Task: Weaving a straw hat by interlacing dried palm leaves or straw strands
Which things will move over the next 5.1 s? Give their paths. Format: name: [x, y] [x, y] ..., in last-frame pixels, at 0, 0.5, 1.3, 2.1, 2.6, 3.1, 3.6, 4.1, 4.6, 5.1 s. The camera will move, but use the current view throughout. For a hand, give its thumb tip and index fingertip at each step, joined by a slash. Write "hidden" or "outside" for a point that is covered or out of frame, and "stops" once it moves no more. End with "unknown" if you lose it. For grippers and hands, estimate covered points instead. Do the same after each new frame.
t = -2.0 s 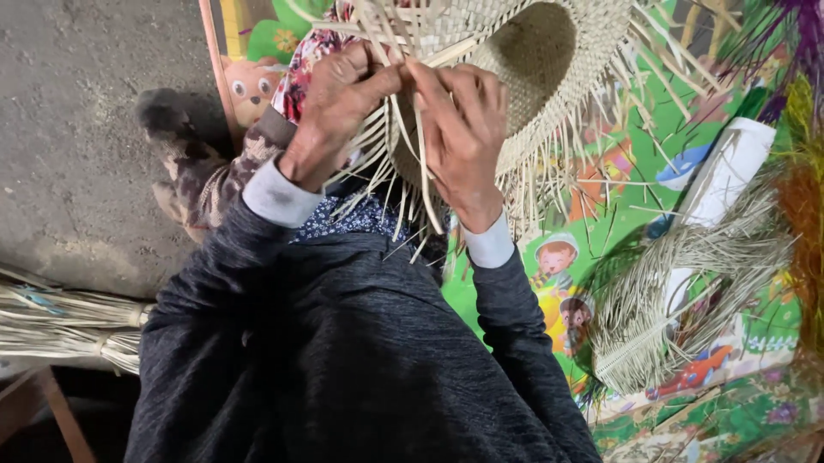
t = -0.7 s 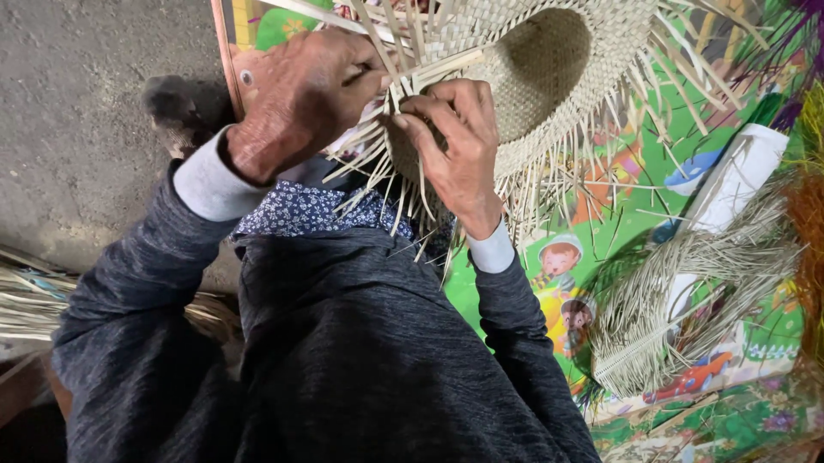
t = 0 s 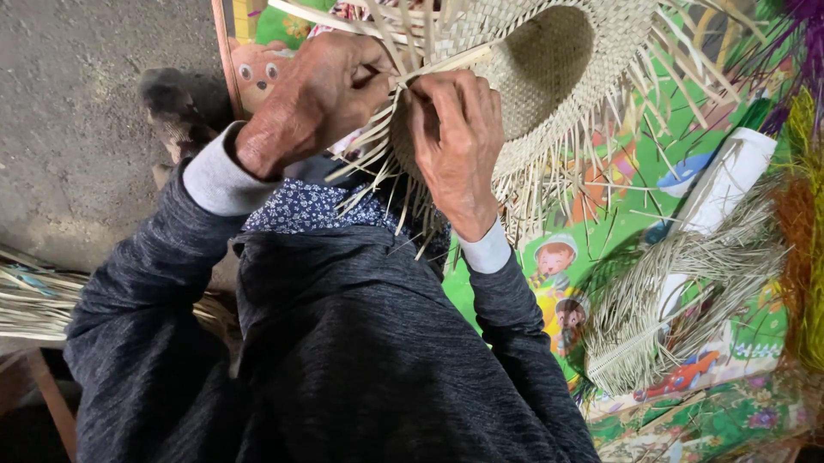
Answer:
left hand: [383, 80]/[369, 99] [397, 91]/[406, 98] [400, 72]/[384, 92] [414, 73]/[401, 97] [410, 79]/[402, 91] [414, 76]/[409, 94] [405, 74]/[380, 105] [408, 64]/[379, 93] [413, 79]/[400, 92] [408, 77]/[386, 80]
right hand: [414, 92]/[418, 86] [428, 76]/[435, 80] [413, 92]/[427, 62] [420, 89]/[422, 89] [406, 64]/[424, 25] [424, 93]/[420, 88] [404, 63]/[426, 40] [423, 104]/[436, 93] [429, 98]/[430, 73] [434, 82]/[434, 88]

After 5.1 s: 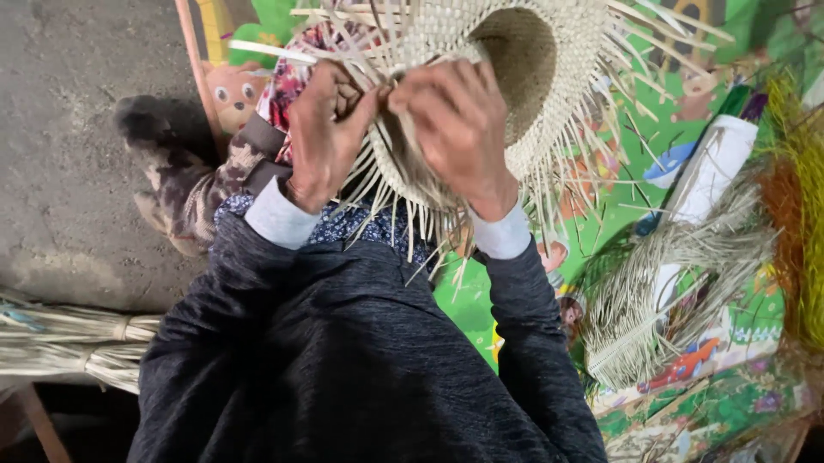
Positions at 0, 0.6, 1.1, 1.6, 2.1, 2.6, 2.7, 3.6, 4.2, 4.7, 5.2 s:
partly woven straw hat: [505, 80] [486, 84] [487, 81] [490, 77] [491, 72] [491, 71] [490, 71] [493, 79] stops
left hand: [376, 88]/[355, 93] [364, 112]/[365, 114] [369, 106]/[339, 126] [366, 99]/[350, 125] [361, 99]/[354, 117] [367, 93]/[369, 105] [367, 91]/[374, 103] [371, 91]/[383, 98] [380, 98]/[391, 105] [386, 85]/[390, 105] [388, 98]/[384, 100]
right hand: [401, 92]/[401, 98] [364, 141]/[389, 130] [385, 96]/[398, 97] [378, 82]/[399, 84] [392, 100]/[391, 64] [377, 94]/[375, 90] [380, 98]/[379, 97] [381, 105]/[386, 101] [369, 78]/[388, 52] [400, 114]/[403, 102] [399, 90]/[383, 66]

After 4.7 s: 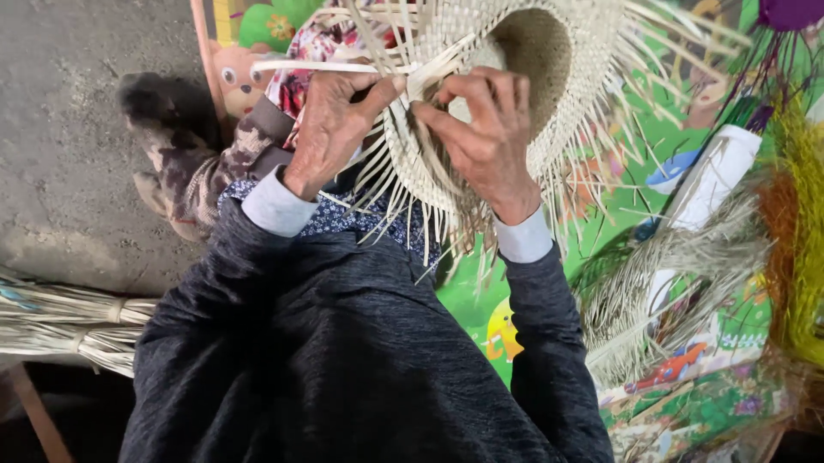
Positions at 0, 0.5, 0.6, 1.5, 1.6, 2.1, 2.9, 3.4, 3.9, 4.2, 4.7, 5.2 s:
partly woven straw hat: [510, 80] [514, 82] [514, 83] [506, 84] [506, 83] [507, 83] [494, 86] [506, 82] [511, 77] [513, 78] stops
left hand: [404, 79]/[406, 100] [403, 93]/[399, 94] [394, 94]/[394, 79] [379, 97]/[373, 101] [376, 98]/[372, 101] [381, 93]/[372, 112] [379, 92]/[366, 116] [377, 87]/[387, 77] [397, 94]/[398, 105] [385, 91]/[387, 110] [393, 71]/[372, 103] [393, 78]/[381, 110]
right hand: [415, 110]/[420, 98] [417, 85]/[403, 60] [416, 83]/[405, 66] [402, 123]/[403, 113] [404, 115]/[405, 116] [401, 97]/[408, 93] [489, 40]/[534, 3] [400, 80]/[382, 58] [406, 102]/[397, 101] [400, 71]/[401, 70] [404, 96]/[405, 94] [392, 55]/[404, 27]

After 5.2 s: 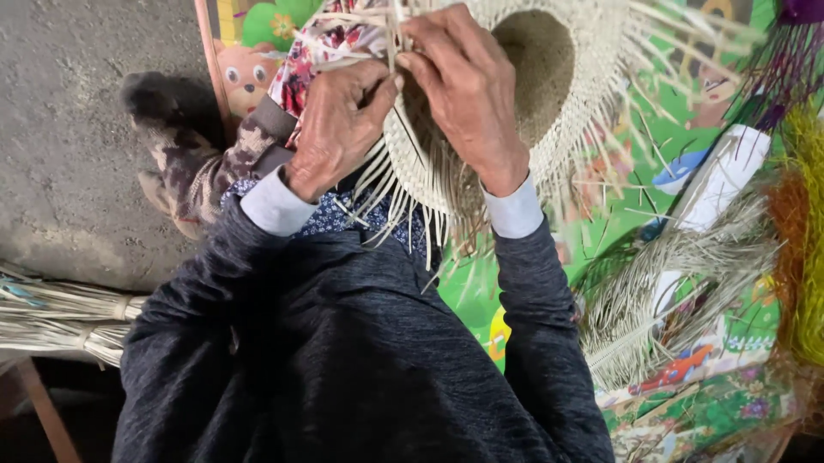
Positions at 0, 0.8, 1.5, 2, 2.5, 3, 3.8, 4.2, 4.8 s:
partly woven straw hat: [518, 82] [508, 87] [500, 84] [500, 84] [501, 85] [505, 84] [509, 78] [509, 73] [500, 80]
left hand: [395, 77]/[384, 109] [393, 78]/[384, 86] [380, 69]/[358, 87] [384, 105]/[381, 111] [386, 102]/[380, 120] [393, 97]/[393, 112] [401, 107]/[390, 123] [391, 93]/[389, 116] [395, 87]/[380, 119]
right hand: [395, 54]/[407, 25] [411, 98]/[406, 67] [365, 124]/[372, 117] [378, 134]/[403, 126] [399, 110]/[403, 105] [398, 87]/[412, 89] [409, 83]/[408, 78] [413, 75]/[409, 74] [431, 98]/[441, 66]

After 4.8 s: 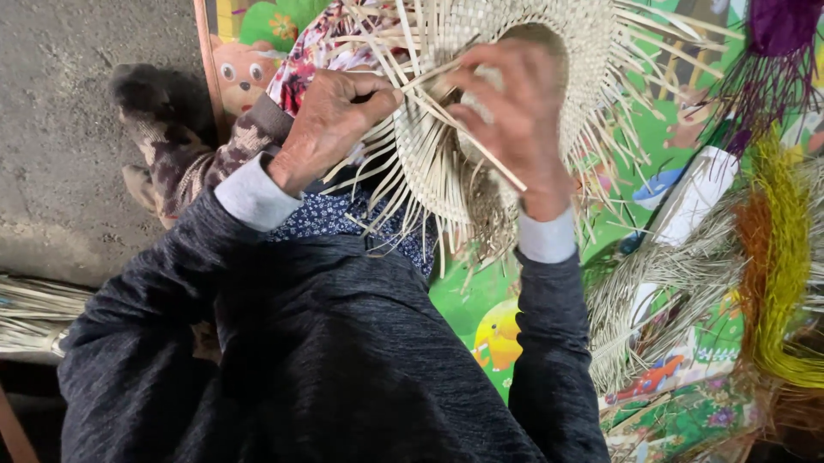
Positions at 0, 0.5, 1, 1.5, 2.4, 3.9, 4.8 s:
partly woven straw hat: [505, 93] [513, 93] [515, 94] [513, 93] [513, 86] [512, 126] [504, 125]
left hand: [400, 93]/[384, 123] [396, 99]/[412, 110] [397, 95]/[377, 126] [390, 93]/[400, 111] [408, 98]/[395, 123] [392, 112]/[401, 113] [375, 125]/[375, 138]
right hand: [437, 106]/[448, 76] [404, 95]/[413, 87] [394, 73]/[394, 64] [407, 93]/[414, 84] [406, 72]/[401, 67] [398, 125]/[400, 126] [376, 147]/[407, 143]

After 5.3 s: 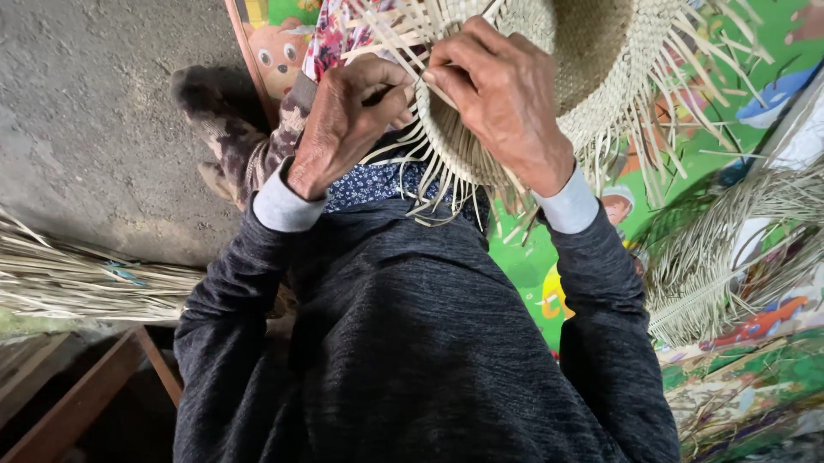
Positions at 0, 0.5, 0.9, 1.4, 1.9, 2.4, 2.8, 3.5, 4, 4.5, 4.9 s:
partly woven straw hat: [548, 57] [535, 61] [551, 53] [559, 53] [554, 51] [558, 48] [561, 45] [550, 48] [553, 47] stops
left hand: [414, 89]/[414, 97] [411, 77]/[392, 95] [417, 80]/[414, 83] [418, 78]/[420, 84] [415, 72]/[414, 71] [422, 66]/[413, 93] [428, 66]/[426, 88] [422, 54]/[383, 95] [428, 68]/[391, 97] [431, 75]/[411, 104] [426, 70]/[432, 56]
right hand: [424, 61]/[439, 64] [525, 9]/outside [413, 69]/[405, 42] [425, 80]/[430, 88] [413, 31]/[438, 35] [425, 37]/[450, 38] [433, 51]/[442, 33] [439, 80]/[439, 80] [422, 33]/[419, 15] [435, 18]/[433, 27] [440, 68]/[420, 39]

